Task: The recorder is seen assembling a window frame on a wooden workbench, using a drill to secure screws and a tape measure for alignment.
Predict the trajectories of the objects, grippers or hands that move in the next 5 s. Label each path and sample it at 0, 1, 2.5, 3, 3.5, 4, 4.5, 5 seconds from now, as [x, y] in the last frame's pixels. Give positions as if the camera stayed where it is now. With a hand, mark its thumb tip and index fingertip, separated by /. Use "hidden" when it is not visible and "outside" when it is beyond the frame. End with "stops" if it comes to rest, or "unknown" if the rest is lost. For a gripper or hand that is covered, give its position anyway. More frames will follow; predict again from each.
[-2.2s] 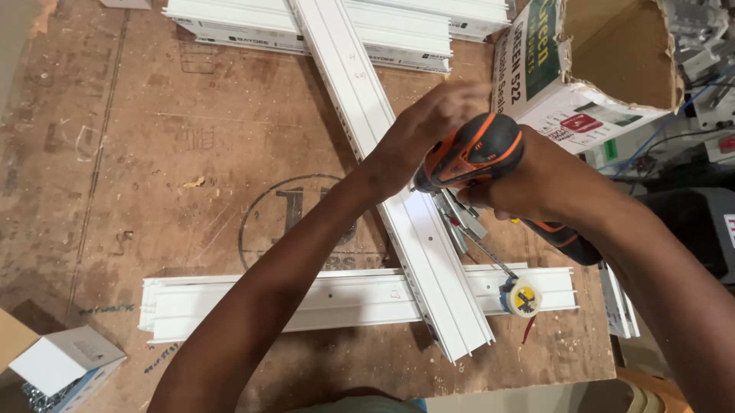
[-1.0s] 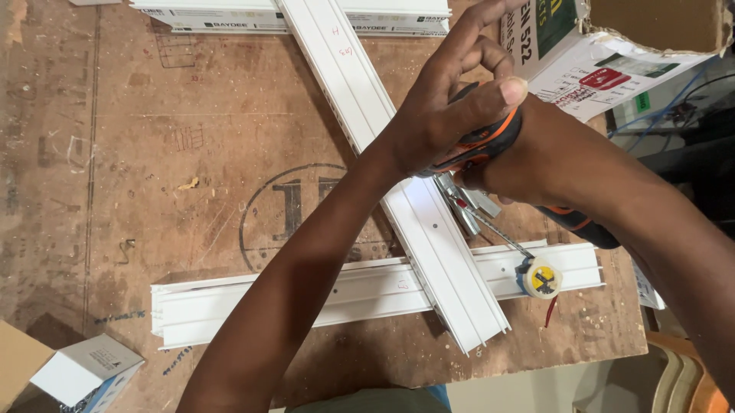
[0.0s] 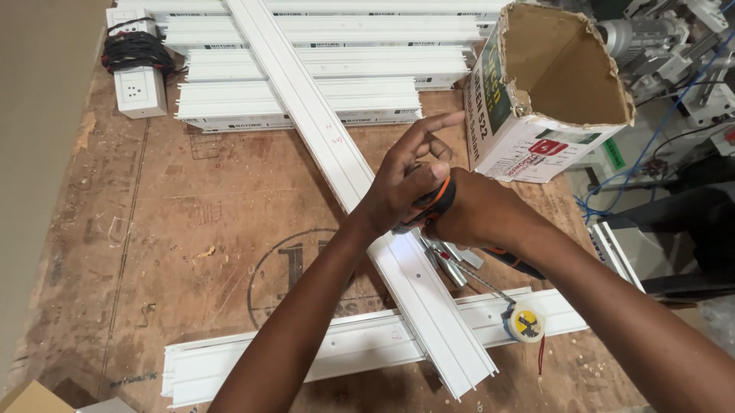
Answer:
orange and black cordless drill: [436, 201] [433, 198] [429, 201] [434, 197] [481, 174] [571, 273] [603, 355] [577, 360]
long white window profile: [333, 149] [333, 149] [333, 149] [333, 149] [333, 149] [333, 149] [349, 164] [332, 152]
left hand: [441, 173]/[458, 117] [435, 171]/[450, 120] [431, 178]/[450, 129] [435, 179]/[452, 136] [365, 214]/[371, 195] [397, 265]/[376, 274] [370, 245]/[343, 216] [382, 199]/[333, 204]
right hand: [429, 236]/[424, 217] [426, 235]/[427, 215] [425, 238]/[430, 216] [425, 236]/[427, 213] [461, 216]/[440, 171] [559, 300]/[562, 258] [590, 377]/[630, 334] [564, 367]/[600, 344]

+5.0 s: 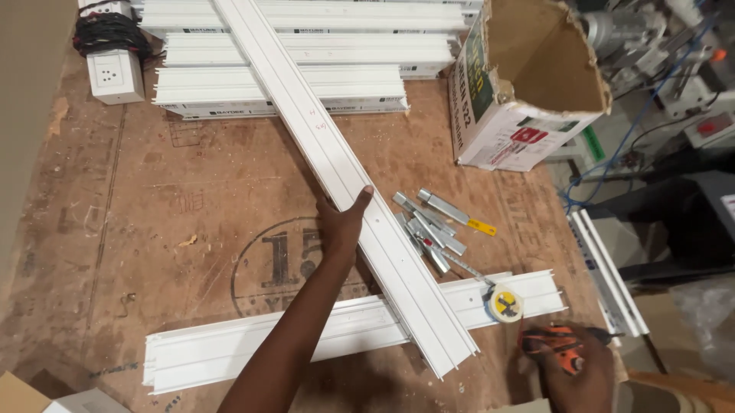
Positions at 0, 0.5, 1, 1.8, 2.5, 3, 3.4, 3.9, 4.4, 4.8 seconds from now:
orange and black cordless drill: [555, 346] [545, 361] stops
long white window profile: [322, 140] [321, 138] [340, 141] [354, 135] [346, 143] [335, 155] [335, 154] [335, 158] [338, 165] [342, 171]
left hand: [371, 189]/[323, 196] [378, 205]/[317, 199] [363, 195]/[314, 182] [383, 183]/[346, 173] [166, 403]/[165, 378] outside outside outside outside outside
right hand: [543, 354]/[577, 331] [385, 358]/[418, 287] [384, 354]/[427, 287] [422, 334]/[458, 289] [413, 321]/[443, 280] [403, 327]/[432, 284] [394, 326]/[429, 288] [391, 328]/[425, 287] [402, 315]/[418, 291] [407, 312]/[419, 293]

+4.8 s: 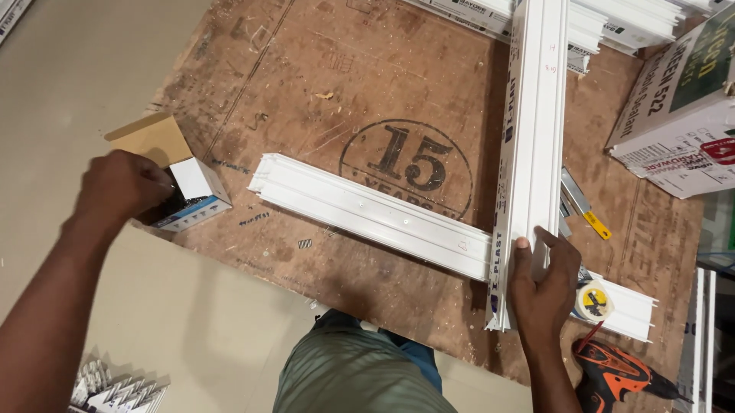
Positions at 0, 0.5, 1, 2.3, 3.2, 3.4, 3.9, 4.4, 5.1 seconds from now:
handful of screws: [170, 184] [254, 226] [340, 250] [333, 251] stops
short metal channel insert: hidden hidden hidden hidden hidden [565, 223] [608, 248] [656, 369] [638, 370]
left hand: [164, 195]/[162, 186] [269, 239]/[273, 232] [343, 252]/[347, 245] [372, 254]/[371, 244] [370, 282]/[379, 268] [366, 285]/[376, 270] [418, 279]/[423, 272] [643, 364]/[650, 325] [624, 376]/[608, 355]
right hand: [523, 242]/[540, 233] [556, 245]/[542, 240] [557, 245]/[547, 238] [575, 254]/[569, 248] [563, 234]/[569, 225] [560, 235]/[568, 223] [634, 265]/[648, 250] [680, 391]/[715, 365] [670, 379]/[648, 374]

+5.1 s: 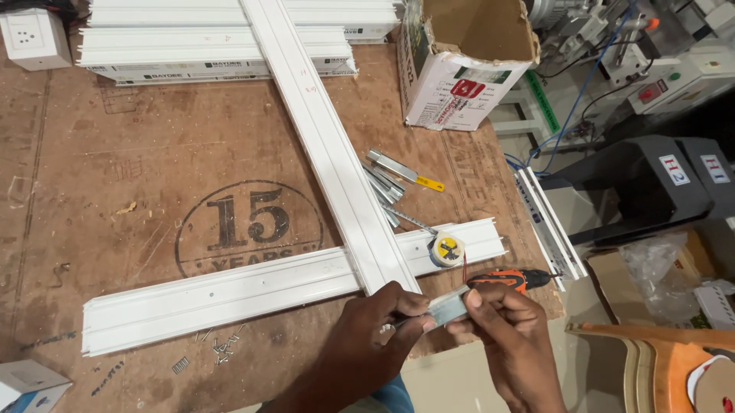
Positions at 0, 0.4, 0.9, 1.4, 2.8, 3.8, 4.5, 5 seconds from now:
tape measure: [447, 250] [447, 250] [447, 250] [447, 250] [447, 250] [447, 250] [449, 255] [482, 404]
short metal channel insert: [448, 307] [450, 315] [434, 294] [445, 297] [413, 327] hidden hidden hidden
single screw: hidden hidden hidden hidden [417, 250] [417, 251] [365, 252] hidden
left hand: [429, 326]/[419, 314] [423, 330]/[415, 319] [419, 305]/[412, 299] [431, 303]/[423, 305] [420, 253]/[413, 249] [418, 255]/[412, 249] [381, 262]/[372, 254] [385, 244]/[379, 231]
right hand: [476, 296]/[465, 301] [482, 302]/[479, 320] [488, 294]/[462, 277] [442, 332]/[439, 321] [424, 335]/[418, 323] [416, 319]/[417, 314] [435, 266]/[449, 236] [477, 398]/[487, 370]

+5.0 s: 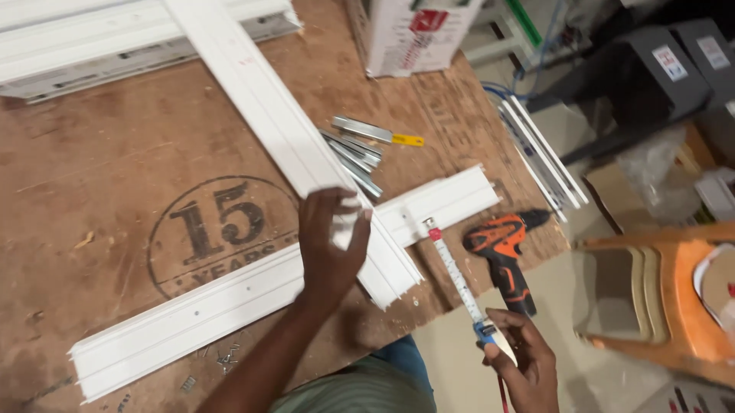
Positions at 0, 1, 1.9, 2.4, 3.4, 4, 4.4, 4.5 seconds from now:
tape measure: [496, 344] [504, 400] [502, 396] [495, 396] [440, 294] stops
left hand: [365, 214]/[355, 202] [383, 189]/[378, 179] stops
right hand: [488, 344]/[496, 315] [496, 382]/[491, 375] [499, 383]/[492, 374] [492, 384]/[485, 376] [413, 285]/[427, 265] stops

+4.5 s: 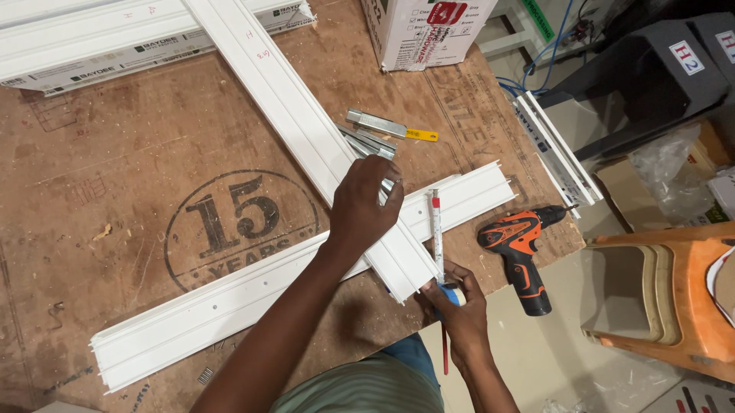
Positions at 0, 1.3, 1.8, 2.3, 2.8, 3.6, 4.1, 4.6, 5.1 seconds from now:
long white window profile: [262, 73] [258, 73] [270, 74] [276, 80] stops
tape measure: [452, 294] [451, 288] [499, 365] [493, 371] [484, 374] [481, 362] [481, 365] outside [513, 406]
left hand: [399, 186]/[393, 174] [399, 187]/[392, 173] [398, 187]/[395, 176] [472, 325]/[460, 317] [474, 330]/[459, 323] [467, 324]/[449, 318] [469, 327]/[451, 320] [409, 195]/[397, 184] [400, 192]/[394, 183]
right hand: [424, 283]/[439, 266] [425, 281]/[440, 261] [472, 353]/[495, 330] [469, 358]/[492, 340] [503, 368]/[499, 360] [482, 361]/[480, 334] [481, 353]/[479, 334] [524, 398]/[515, 383] [508, 386]/[503, 371]

